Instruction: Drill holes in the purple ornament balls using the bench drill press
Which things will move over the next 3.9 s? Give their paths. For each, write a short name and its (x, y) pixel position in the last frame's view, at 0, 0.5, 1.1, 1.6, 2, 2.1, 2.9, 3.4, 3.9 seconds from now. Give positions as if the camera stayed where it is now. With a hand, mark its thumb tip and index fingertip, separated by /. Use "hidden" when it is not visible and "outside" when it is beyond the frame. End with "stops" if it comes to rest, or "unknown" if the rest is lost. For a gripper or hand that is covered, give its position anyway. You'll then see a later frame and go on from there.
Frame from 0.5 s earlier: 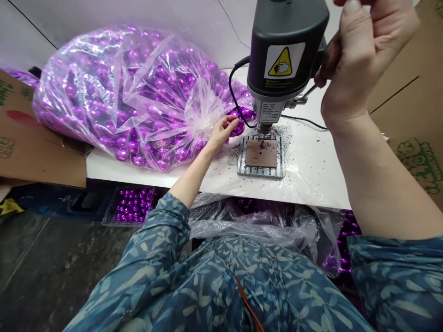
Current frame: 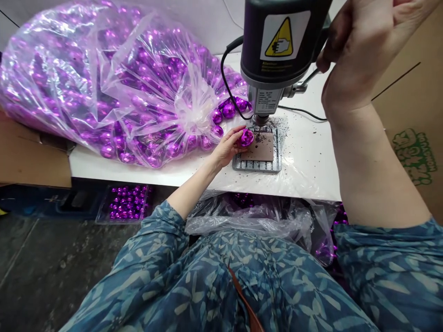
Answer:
drill press feed lever: (311, 77) (311, 76) (312, 76) (308, 83) (307, 89) (307, 90) (307, 98) (309, 80) (312, 75)
purple ornament ball: (246, 137) (250, 136) (257, 141) (258, 142) (259, 142) (259, 142) (259, 142) (258, 140) (242, 207)
left hand: (243, 131)/(245, 127) (253, 135)/(248, 127) (259, 149)/(256, 134) (262, 152)/(257, 135) (261, 151)/(258, 135) (262, 151)/(258, 135) (263, 152)/(257, 136) (263, 148)/(255, 135) (243, 218)/(254, 218)
right hand: outside outside outside outside/(335, 8) unknown

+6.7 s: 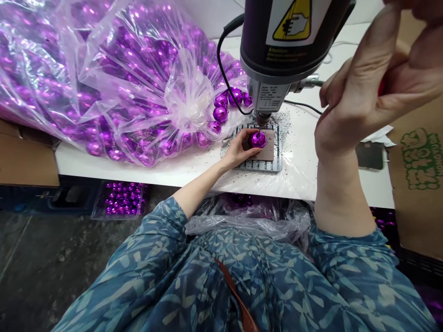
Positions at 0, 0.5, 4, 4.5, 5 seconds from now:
drill press feed lever: (317, 83) (316, 91) (322, 74) (317, 87) (315, 92)
purple ornament ball: (220, 114) (220, 114) (259, 140) stops
right hand: (398, 8)/(363, 1) (351, 102)/(338, 82) unknown

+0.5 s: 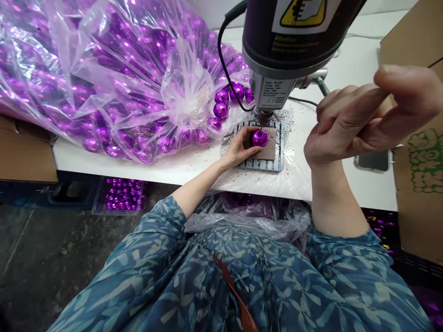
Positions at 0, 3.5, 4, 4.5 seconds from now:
drill press feed lever: (323, 87) (331, 69) (325, 83) (322, 88)
purple ornament ball: (221, 111) (260, 138) stops

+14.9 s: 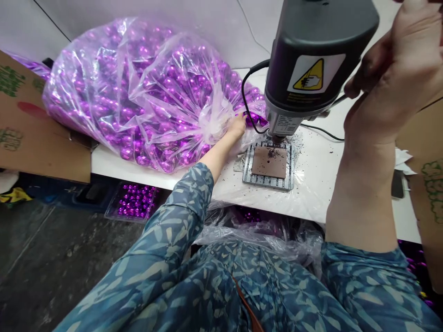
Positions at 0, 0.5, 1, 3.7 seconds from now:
drill press feed lever: (338, 101) (337, 101) (337, 101) (330, 113)
purple ornament ball: (248, 120) (245, 132) (253, 153) (271, 158)
left hand: (247, 114)/(248, 116) (244, 123)/(243, 122) (249, 147)/(248, 144) (274, 168)/(268, 150)

